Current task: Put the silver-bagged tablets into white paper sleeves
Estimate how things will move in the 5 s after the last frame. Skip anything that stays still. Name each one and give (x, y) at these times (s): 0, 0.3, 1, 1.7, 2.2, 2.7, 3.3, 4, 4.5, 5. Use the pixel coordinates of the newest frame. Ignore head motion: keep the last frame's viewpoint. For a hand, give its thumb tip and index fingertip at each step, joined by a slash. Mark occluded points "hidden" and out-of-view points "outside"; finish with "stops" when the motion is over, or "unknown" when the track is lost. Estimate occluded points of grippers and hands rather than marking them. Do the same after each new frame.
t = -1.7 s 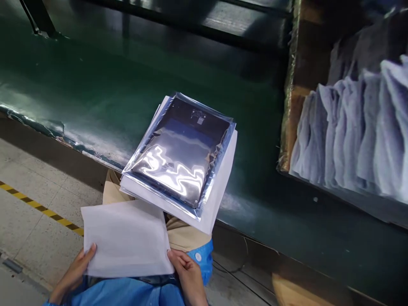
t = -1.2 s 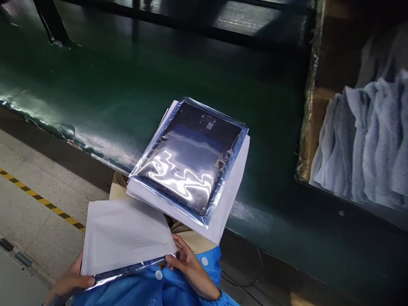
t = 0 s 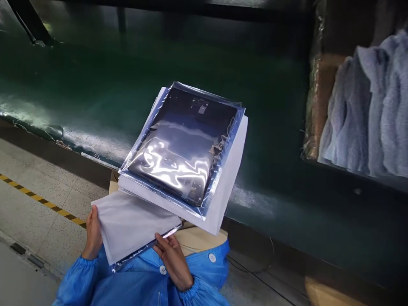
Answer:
white paper sleeve: (133, 224) (133, 230) (137, 234) (138, 233) (138, 229) (130, 229) (130, 228) (91, 257) hidden hidden
silver-bagged tablet: (142, 250) (146, 254) (171, 245) (175, 243) (169, 238) (163, 241) (157, 239) hidden hidden hidden
silver-bagged tablet: (185, 146) (185, 146) (185, 146) (185, 146) (185, 146) (185, 146) (185, 146) (185, 146) (185, 146) (171, 139)
left hand: (97, 205)/(102, 207) (94, 209)/(100, 211) (104, 228)/(106, 228) (97, 223)/(100, 223) (111, 222)/(112, 221) (120, 232)/(117, 229) (120, 233)/(119, 229) unknown
right hand: (158, 235)/(161, 233) (158, 240)/(164, 235) (166, 239)/(168, 234) (163, 247)/(169, 252) (158, 238)/(162, 243) unknown

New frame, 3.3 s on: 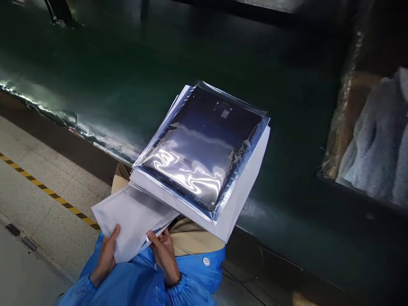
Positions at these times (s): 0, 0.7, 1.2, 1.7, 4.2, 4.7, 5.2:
white paper sleeve: (131, 221) (93, 243) hidden outside stops
silver-bagged tablet: (203, 149) (203, 149) (203, 149) (192, 136) hidden hidden (216, 196)
white paper sleeve: (245, 187) (245, 187) (245, 187) (245, 187) (217, 109) (203, 115) (197, 121)
right hand: (149, 234)/(157, 228) (130, 254)/(125, 236) unknown

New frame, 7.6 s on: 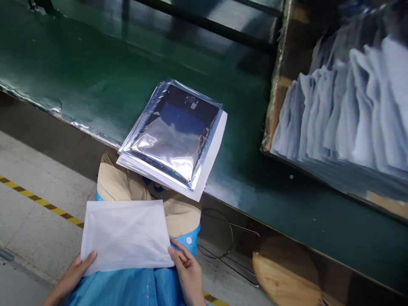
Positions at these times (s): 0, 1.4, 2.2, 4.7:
white paper sleeve: (126, 235) (118, 210) (105, 197) outside
silver-bagged tablet: (173, 133) (173, 133) (173, 133) (161, 127)
left hand: (96, 247)/(100, 249) (78, 207)/(83, 207) (87, 200)/(83, 198) (136, 125)/(125, 126)
right hand: (171, 248)/(170, 239) (160, 228)/(159, 226) (151, 196)/(150, 194) outside

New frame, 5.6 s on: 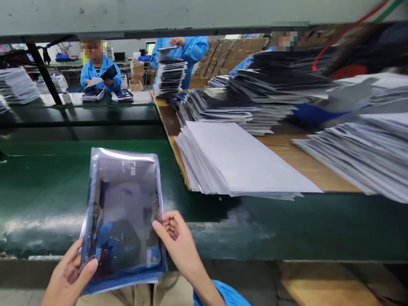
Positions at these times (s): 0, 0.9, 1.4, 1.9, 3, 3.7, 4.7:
silver-bagged tablet: (124, 217) hidden hidden (154, 267) (153, 250) (161, 253) outside
white paper sleeve: hidden hidden (121, 185) (120, 199) (107, 211) (109, 215) outside

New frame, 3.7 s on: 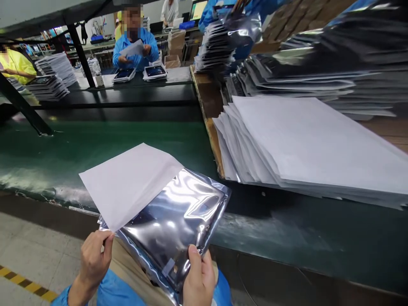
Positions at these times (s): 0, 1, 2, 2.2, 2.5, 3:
silver-bagged tablet: (175, 228) outside outside outside outside outside
white paper sleeve: (129, 183) (85, 260) outside outside (128, 305) outside
left hand: (109, 234)/(113, 236) (50, 304)/(57, 292) outside outside (86, 297)/(94, 297) (88, 301)/(93, 298)
right hand: (191, 244)/(186, 244) (166, 303)/(158, 299) outside outside/(173, 300) outside/(168, 301) outside

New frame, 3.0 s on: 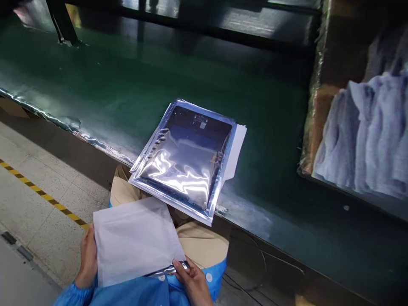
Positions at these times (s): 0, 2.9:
silver-bagged tablet: (185, 157) (164, 149)
left hand: (98, 223)/(101, 221) (147, 141)/(138, 148)

